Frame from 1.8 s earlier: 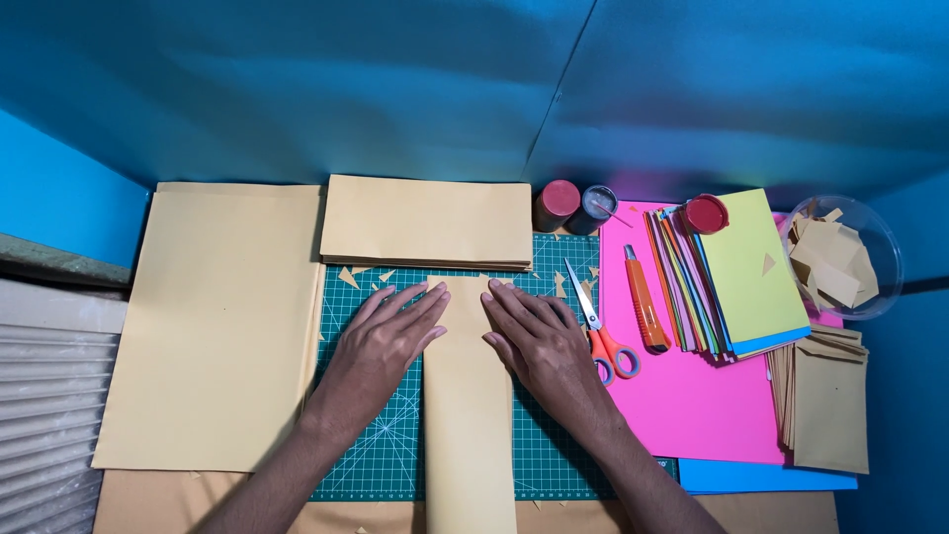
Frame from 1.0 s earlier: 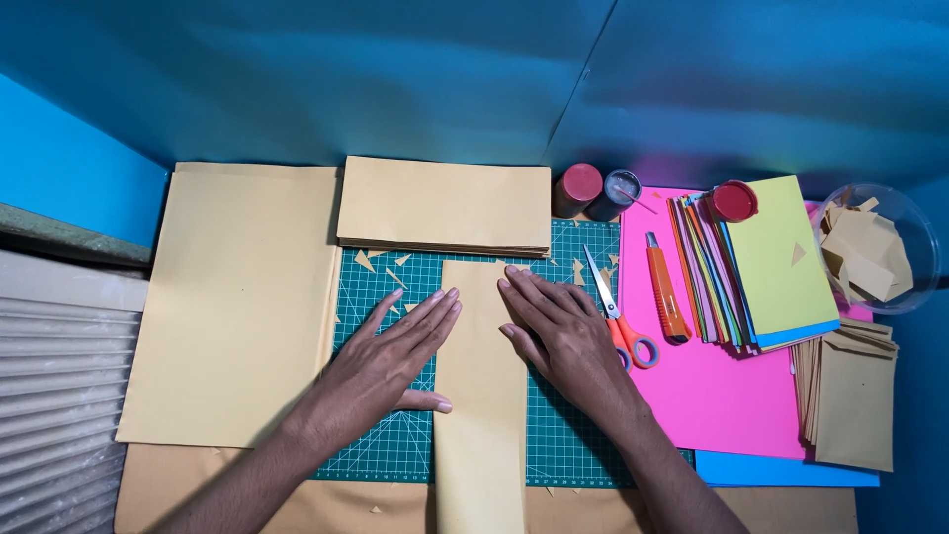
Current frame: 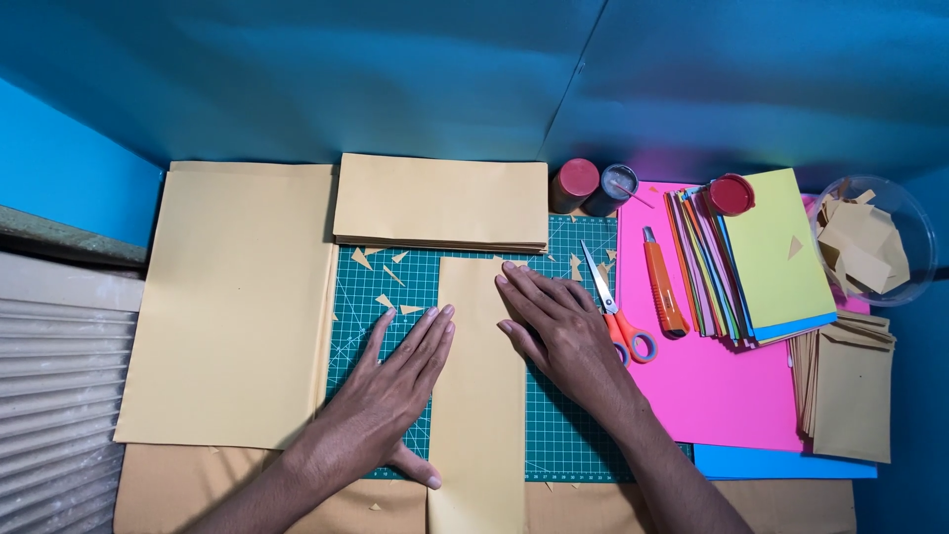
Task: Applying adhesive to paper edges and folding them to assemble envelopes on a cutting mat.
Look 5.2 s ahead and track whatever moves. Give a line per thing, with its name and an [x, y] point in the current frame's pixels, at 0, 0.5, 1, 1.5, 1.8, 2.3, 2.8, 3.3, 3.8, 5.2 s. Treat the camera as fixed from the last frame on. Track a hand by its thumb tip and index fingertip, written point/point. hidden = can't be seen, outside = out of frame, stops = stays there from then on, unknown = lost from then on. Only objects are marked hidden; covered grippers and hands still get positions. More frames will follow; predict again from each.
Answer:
folded tan paper sheet: [479, 384] [479, 385] [478, 386] [477, 384] [479, 384] [478, 388] [497, 386] [493, 389] [491, 383] [460, 266]
left hand: [441, 495]/[451, 326] [458, 376]/[452, 294] [470, 343]/[451, 278] [460, 327]/[434, 268] [449, 311]/[404, 246] [458, 307]/[431, 256] [474, 318]/[463, 286] [474, 317]/[473, 309] [480, 324]/[469, 314] [450, 307]/[447, 311]
right hand: [505, 327]/[500, 276] [503, 326]/[498, 279] [500, 324]/[494, 281] [501, 325]/[495, 282] [503, 328]/[495, 290] [505, 325]/[527, 274] [519, 320]/[516, 314] [518, 317]/[515, 314] [517, 320]/[513, 316] [521, 332]/[517, 324]

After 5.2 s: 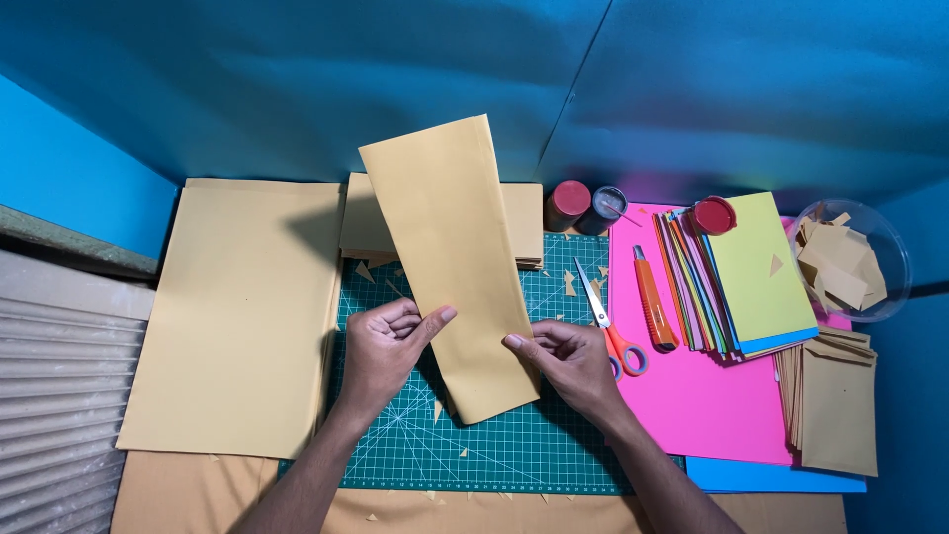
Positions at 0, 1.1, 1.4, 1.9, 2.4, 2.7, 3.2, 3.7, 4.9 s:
folded tan paper sheet: [460, 279] [513, 239] [522, 232] [477, 258] [486, 270] [516, 295] [476, 365] [466, 354] [470, 354]
left hand: [450, 317]/[447, 321] [475, 373]/[466, 359] [476, 379]/[470, 362] [468, 329]/[460, 316] [470, 337]/[461, 327] [469, 344]/[470, 332] [426, 335]/[442, 320] [418, 349]/[457, 299] [433, 360]/[382, 296]
right hand: [517, 343]/[514, 336] [536, 322]/[532, 313] [539, 321]/[536, 311] [516, 338]/[511, 325] [525, 333]/[525, 301] [548, 316]/[546, 286] [681, 317]/[678, 285] [457, 385]/[464, 319] [521, 380]/[565, 318]

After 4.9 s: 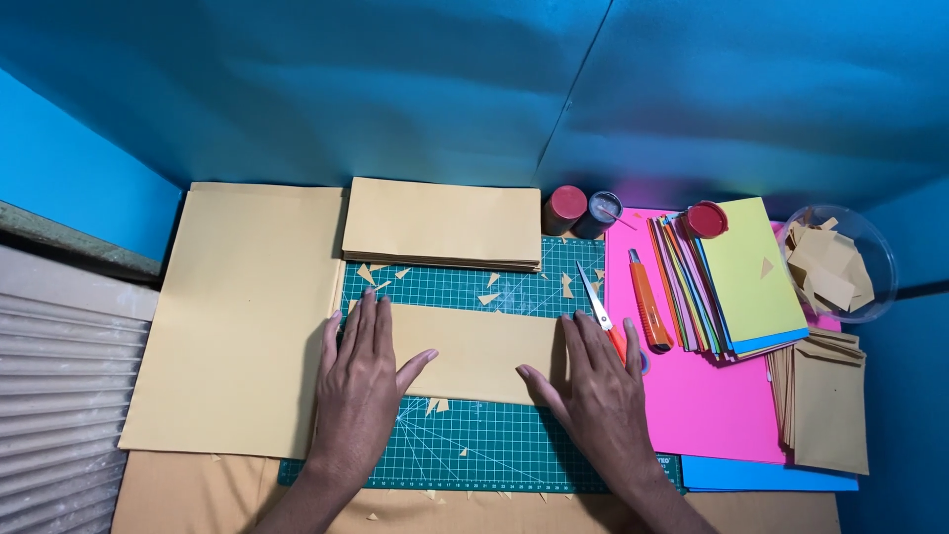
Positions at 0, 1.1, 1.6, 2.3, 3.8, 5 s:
folded tan paper sheet: [472, 355] [487, 331] [520, 383] [500, 384] [475, 367] [472, 368]
left hand: [435, 360]/[385, 297] [467, 293]/[478, 282] [491, 323]/[478, 287] [444, 285]/[437, 249] [456, 332]/[459, 324] [440, 337]/[456, 334]
right hand: [522, 380]/[564, 319] [575, 299]/[588, 252] [550, 305]/[555, 292] [510, 353]/[504, 332] [517, 336]/[510, 325] [544, 339]/[529, 320]

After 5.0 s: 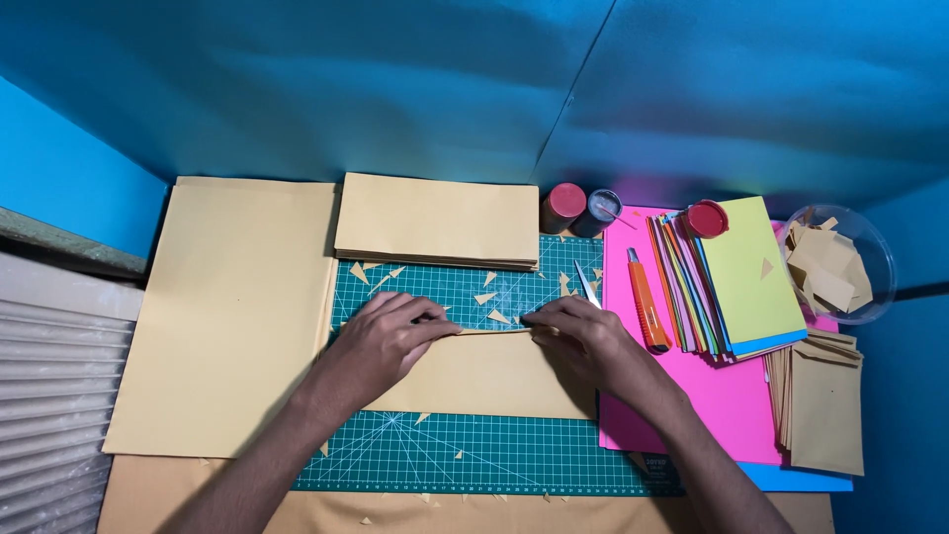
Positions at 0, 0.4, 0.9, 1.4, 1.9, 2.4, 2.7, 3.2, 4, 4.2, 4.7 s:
folded tan paper sheet: [466, 371] [461, 367] [455, 367] [455, 366] [455, 369] [456, 366] [457, 366] [456, 368] [442, 374] stops
left hand: [433, 339]/[450, 336] [479, 341]/[483, 329] [506, 338]/[514, 337] [500, 344]/[512, 337] [441, 349]/[482, 326] [437, 340]/[477, 310] [455, 334]/[472, 320] [429, 343]/[449, 339] [399, 338]/[419, 333] [387, 341]/[410, 334] [375, 341]/[396, 338]
right hand: [539, 340]/[524, 321] [538, 337]/[525, 328] [571, 347]/[551, 334] [582, 362]/[557, 345] [589, 374]/[565, 340] [573, 350]/[573, 311] [582, 346]/[559, 324] [569, 367]/[550, 335] [470, 351]/[448, 336] [470, 357]/[444, 340] [473, 356]/[448, 344]

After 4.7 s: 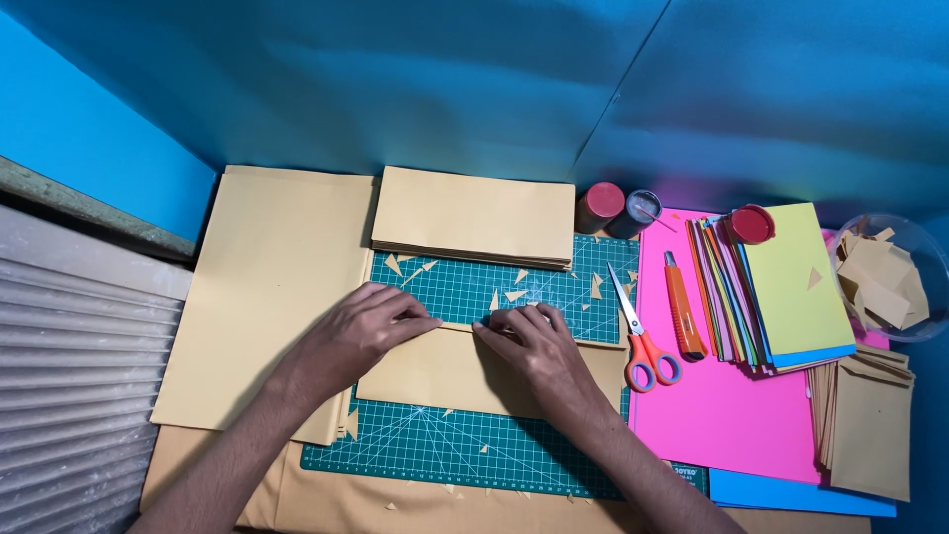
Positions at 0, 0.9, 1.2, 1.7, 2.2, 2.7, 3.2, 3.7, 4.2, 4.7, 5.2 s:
left hand: [408, 331]/[428, 330] [374, 331]/[400, 327] [367, 352]/[402, 325] [465, 379]/[474, 327] [476, 381]/[476, 326] [473, 381]/[464, 324] [439, 374]/[391, 314] [507, 382]/[505, 323] [460, 371]/[410, 311] [470, 376]/[473, 316] [461, 381]/[428, 318]
right hand: [503, 351]/[479, 339] [506, 352]/[479, 337] [506, 354]/[479, 334] [504, 366]/[480, 330] [513, 381]/[487, 335] [554, 385]/[563, 344] [559, 391]/[591, 344] [525, 383]/[509, 326] [543, 388]/[579, 336] stops

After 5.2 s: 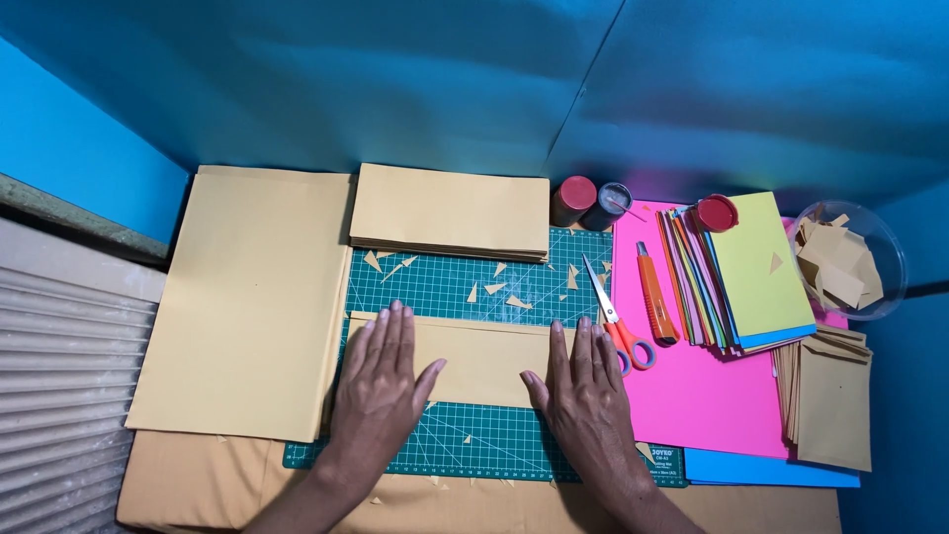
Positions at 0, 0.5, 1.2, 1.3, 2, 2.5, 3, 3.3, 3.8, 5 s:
folded tan paper sheet: [474, 362] [472, 363] [469, 353] [466, 339] [486, 275] [477, 281] [476, 283] [471, 297] [484, 365] [470, 361]
left hand: [445, 373]/[410, 312] [422, 362]/[395, 302] [432, 317]/[433, 293] [440, 326]/[430, 304] [492, 310]/[480, 293] [492, 313]/[480, 296] [493, 314]/[478, 294] [488, 314]/[464, 279] [474, 338]/[484, 320] [413, 331]/[431, 328]
right hand: [525, 378]/[556, 323] [526, 378]/[557, 325] [508, 326]/[498, 315] [516, 320]/[513, 308] [541, 301]/[540, 277] [535, 314]/[536, 277] [534, 314]/[533, 277] [538, 310]/[531, 283] [521, 331]/[503, 316] [575, 348]/[554, 331]

